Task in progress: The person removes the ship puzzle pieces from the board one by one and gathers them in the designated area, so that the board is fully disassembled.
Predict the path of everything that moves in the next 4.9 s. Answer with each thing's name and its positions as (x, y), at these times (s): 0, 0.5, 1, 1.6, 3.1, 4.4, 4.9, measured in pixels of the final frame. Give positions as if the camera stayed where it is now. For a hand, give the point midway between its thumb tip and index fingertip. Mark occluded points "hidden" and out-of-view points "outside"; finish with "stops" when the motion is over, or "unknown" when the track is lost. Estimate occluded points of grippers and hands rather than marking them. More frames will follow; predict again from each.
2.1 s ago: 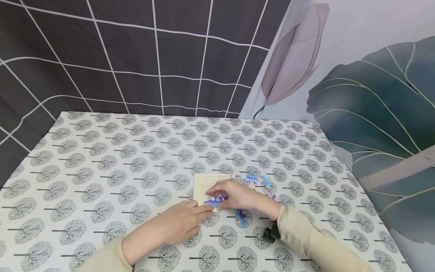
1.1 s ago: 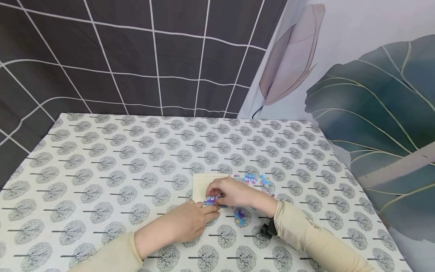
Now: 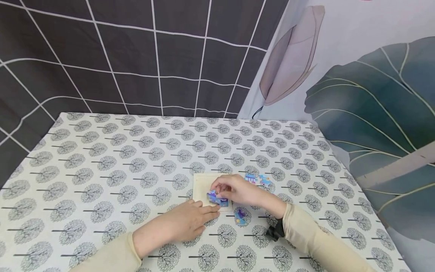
blue and purple puzzle piece: (213, 196) (223, 200) (238, 205) (250, 212) (259, 218) stops
right hand: (217, 194) (226, 197) (240, 202) (253, 209) (259, 217) (252, 208) (238, 204)

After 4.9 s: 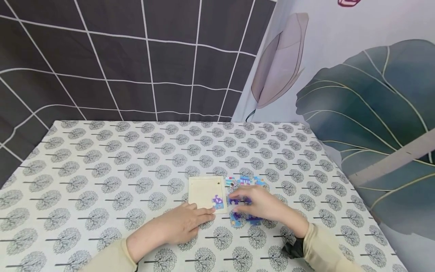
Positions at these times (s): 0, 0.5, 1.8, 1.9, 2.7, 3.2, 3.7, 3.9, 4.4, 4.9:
purple corner puzzle piece with white dots: (217, 202) (217, 203) (217, 201) (217, 201) (218, 201) (218, 201) (221, 202) (226, 200) (233, 200) (249, 205)
left hand: (210, 223) (211, 223) (211, 224) (210, 224) (204, 219) (199, 217) stops
right hand: (233, 205) (219, 204) (218, 206) (218, 207) (216, 203) (218, 207) (221, 205) (226, 204) (234, 203) (249, 210)

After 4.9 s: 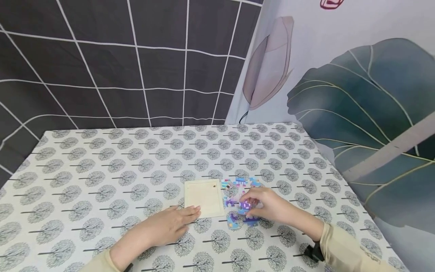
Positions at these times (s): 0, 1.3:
purple corner puzzle piece with white dots: (245, 206) (265, 218)
right hand: (246, 211) (267, 222)

